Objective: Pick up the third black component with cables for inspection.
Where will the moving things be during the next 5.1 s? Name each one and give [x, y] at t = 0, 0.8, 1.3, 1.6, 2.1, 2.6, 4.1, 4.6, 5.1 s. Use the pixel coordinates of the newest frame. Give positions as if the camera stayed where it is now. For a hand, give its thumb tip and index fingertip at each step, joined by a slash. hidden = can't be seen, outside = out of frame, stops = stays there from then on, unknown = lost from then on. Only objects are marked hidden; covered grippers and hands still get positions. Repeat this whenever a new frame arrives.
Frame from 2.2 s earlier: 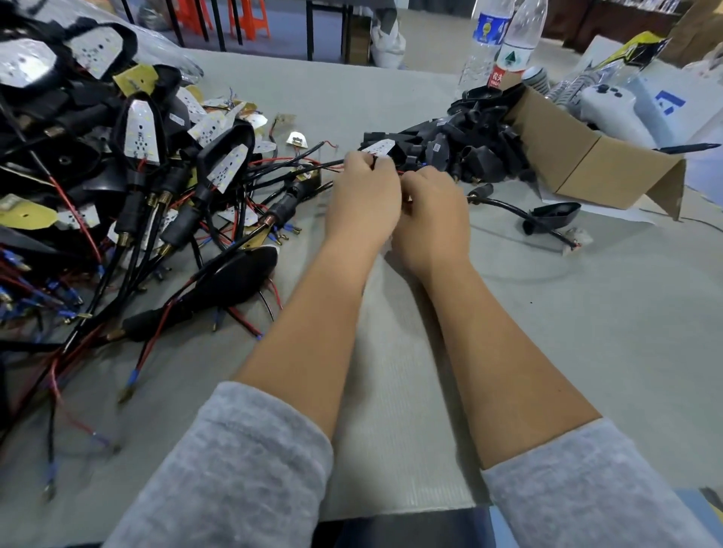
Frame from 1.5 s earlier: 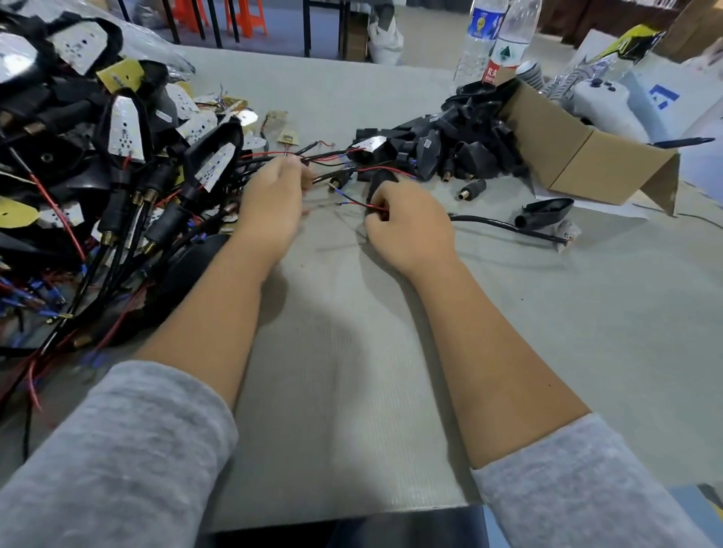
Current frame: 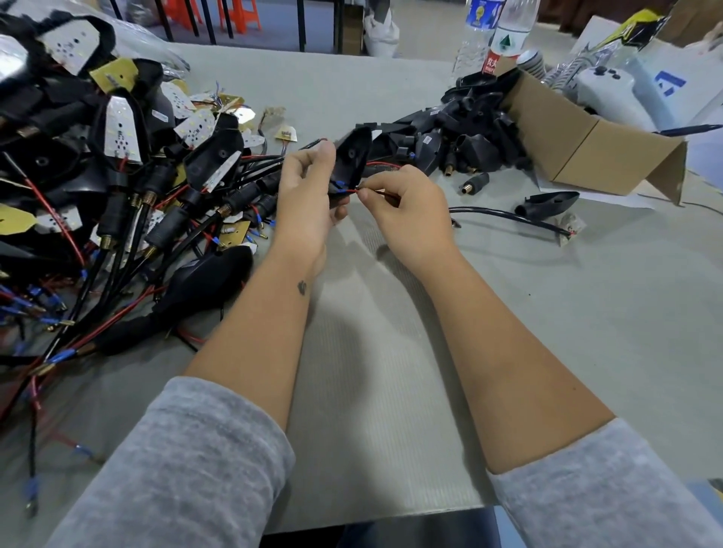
black plastic lamp housing: [350, 158] [375, 161] [371, 169] [371, 167] [363, 177] [365, 181] [364, 188] [373, 191] [367, 176]
white LED board with cable: [568, 228] [570, 227] [572, 227] [573, 228] [570, 228] [572, 229] [536, 229] [514, 227] [476, 221]
left hand: [326, 145]/[329, 162] [343, 176]/[355, 156] [351, 162]/[358, 152] [339, 169]/[349, 158] [326, 173]/[345, 159] [326, 174]/[349, 158] [307, 153]/[319, 160] [355, 176]/[366, 162] [318, 158]/[336, 152]
right hand: [362, 187]/[352, 186] [375, 181]/[362, 176] [365, 189]/[355, 173] [376, 177]/[368, 182] [374, 179]/[368, 193] [384, 173]/[379, 186] [384, 189]/[379, 185] [384, 182]/[383, 180] [389, 181]/[386, 177]

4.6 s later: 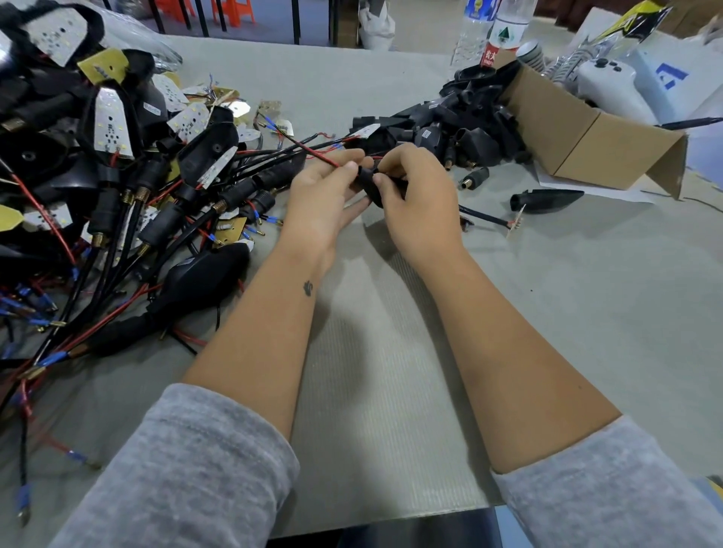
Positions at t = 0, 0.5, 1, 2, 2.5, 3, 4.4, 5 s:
black plastic lamp housing: [372, 185] [366, 171] [372, 181] [343, 169] [336, 184] [357, 178] [380, 179] [374, 270]
white LED board with cable: [516, 221] [477, 216] [391, 178] [388, 159] [383, 192] [397, 167] [369, 174] [377, 247]
left hand: [353, 171]/[365, 155] [315, 151]/[334, 146] [309, 139]/[329, 137] [274, 151]/[303, 153] [270, 151]/[292, 148] [320, 153]/[330, 145] [323, 152]/[341, 153] [377, 171]/[392, 191]
right hand: [383, 176]/[382, 174] [388, 176]/[385, 171] [394, 186]/[380, 171] [392, 182]/[382, 138] [384, 192]/[362, 180] [391, 169]/[383, 161] [377, 170]/[380, 163] [402, 147]/[375, 175]

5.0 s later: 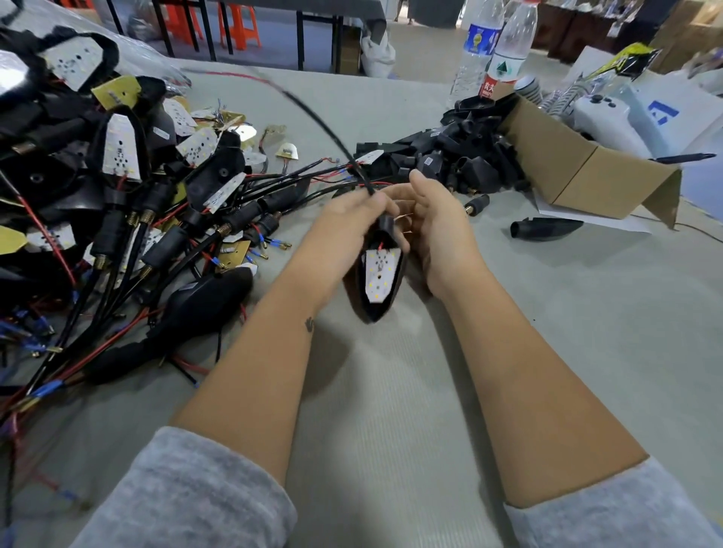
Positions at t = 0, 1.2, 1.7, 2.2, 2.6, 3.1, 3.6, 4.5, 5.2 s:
black plastic lamp housing: [377, 296] [428, 325] [431, 325] [388, 373] stops
white LED board with cable: [381, 272] [431, 326] [438, 319] [372, 398] [374, 398] [375, 403] stops
black rubber stem with threaded brass tip: [477, 205] [477, 205] [477, 205] [477, 205] [467, 202] [422, 221] [419, 214] [414, 197] [432, 197]
left hand: [382, 198]/[396, 218] [266, 169]/[288, 163] [262, 184]/[281, 181] [353, 203]/[371, 210] [357, 209]/[370, 208] [367, 198]/[361, 215] [374, 191]/[360, 217] [344, 191]/[359, 197] [376, 197]/[369, 207]
right hand: [406, 176]/[380, 202] [357, 229]/[360, 247] [359, 242]/[365, 263] [448, 218]/[456, 195] [449, 221]/[454, 233] [420, 222]/[436, 219] [431, 179]/[438, 181] [416, 173]/[403, 186] [443, 174]/[422, 186]

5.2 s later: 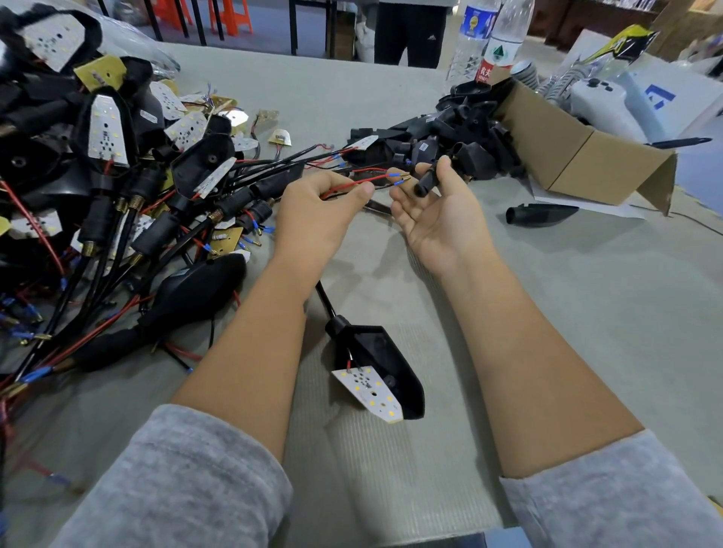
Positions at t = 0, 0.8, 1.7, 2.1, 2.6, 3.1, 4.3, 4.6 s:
black plastic lamp housing: [385, 365] [386, 367] [387, 367] [386, 368] [388, 369] [389, 370] [388, 414] [388, 418]
white LED board with cable: [369, 392] [371, 393] [372, 395] [370, 397] [371, 398] [373, 399] [360, 442] [356, 443]
black rubber stem with threaded brass tip: [427, 182] [427, 180] [427, 167] [413, 176] [416, 174] [393, 186] [391, 190] [389, 193]
left hand: [370, 183]/[364, 193] [376, 188]/[368, 199] [361, 178]/[360, 189] [345, 166]/[353, 177] [351, 171]/[353, 181] [356, 175]/[361, 190] [368, 190]/[364, 184] [350, 181]/[366, 176]
right hand: [439, 159]/[417, 171] [434, 156]/[418, 171] [429, 151]/[418, 152] [416, 158]/[405, 165] [419, 161]/[407, 164] [400, 174]/[388, 169] [389, 169]/[386, 170] [385, 173]/[383, 174]

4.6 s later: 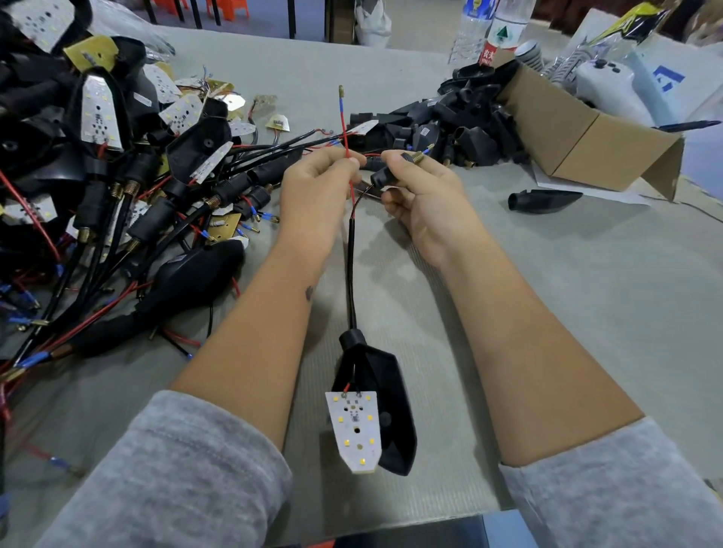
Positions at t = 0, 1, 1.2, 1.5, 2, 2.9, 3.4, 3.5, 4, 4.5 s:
black plastic lamp housing: [387, 403] [372, 411] [374, 404] stops
white LED board with cable: [356, 428] [371, 412] [374, 401] [374, 405] [377, 400] [373, 415] [376, 400] [376, 398] [374, 402] [371, 412]
black rubber stem with threaded brass tip: [389, 175] [407, 170] [411, 167] [413, 166] [399, 164] [398, 167] [405, 165] [401, 166] [389, 166] [390, 169]
left hand: [349, 165]/[365, 159] [349, 171]/[366, 162] [358, 174]/[373, 171] [362, 176]/[377, 173] [368, 172]/[368, 175] [375, 176]/[376, 179] [353, 162]/[352, 172] [360, 166]/[357, 176] [363, 164]/[362, 172] [367, 170]/[369, 174]
right hand: [385, 157]/[383, 157] [429, 155]/[407, 151] [434, 155]/[411, 151] [434, 153]/[412, 149] [422, 143]/[401, 138] [420, 142]/[394, 150] [426, 143]/[404, 148] [422, 144]/[401, 149] [396, 159]/[394, 152] [392, 157]/[395, 156]

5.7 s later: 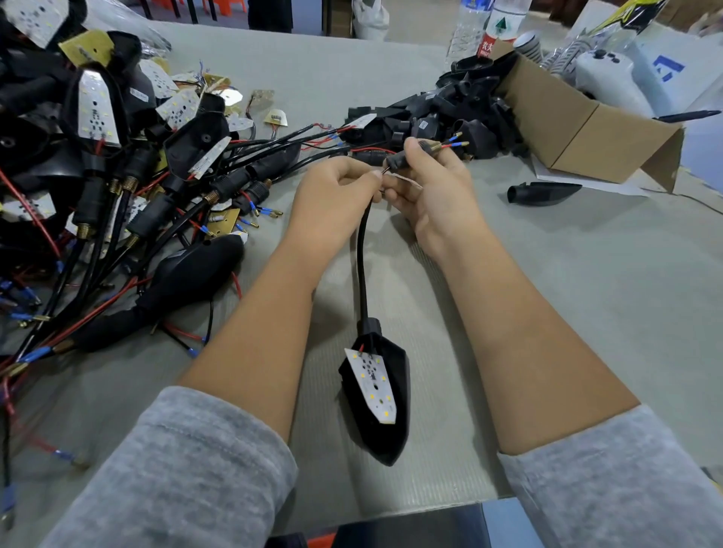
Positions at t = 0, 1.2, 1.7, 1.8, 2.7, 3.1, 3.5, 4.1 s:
black plastic lamp housing: [380, 394] [344, 347] [343, 346] [343, 347] [345, 312] [342, 311] stops
white LED board with cable: [373, 384] [338, 334] [337, 333] [337, 334] [340, 302] [339, 301] [338, 306] [336, 307]
black rubber stem with threaded brass tip: [402, 159] [401, 164] [402, 167] [402, 169] [419, 161] [420, 160] [418, 157] [398, 164]
left hand: [375, 173]/[383, 176] [371, 171]/[379, 177] [376, 175]/[382, 179] [377, 176]/[385, 180] [389, 188]/[402, 214] [389, 193]/[400, 218] [385, 194]/[397, 221] [384, 196]/[368, 220]
right hand: [404, 143]/[405, 149] [397, 148]/[402, 158] [393, 139]/[402, 159] [390, 141]/[402, 160] [410, 138]/[418, 162] [407, 140]/[418, 161] [400, 143]/[414, 163] [372, 155]/[384, 173]

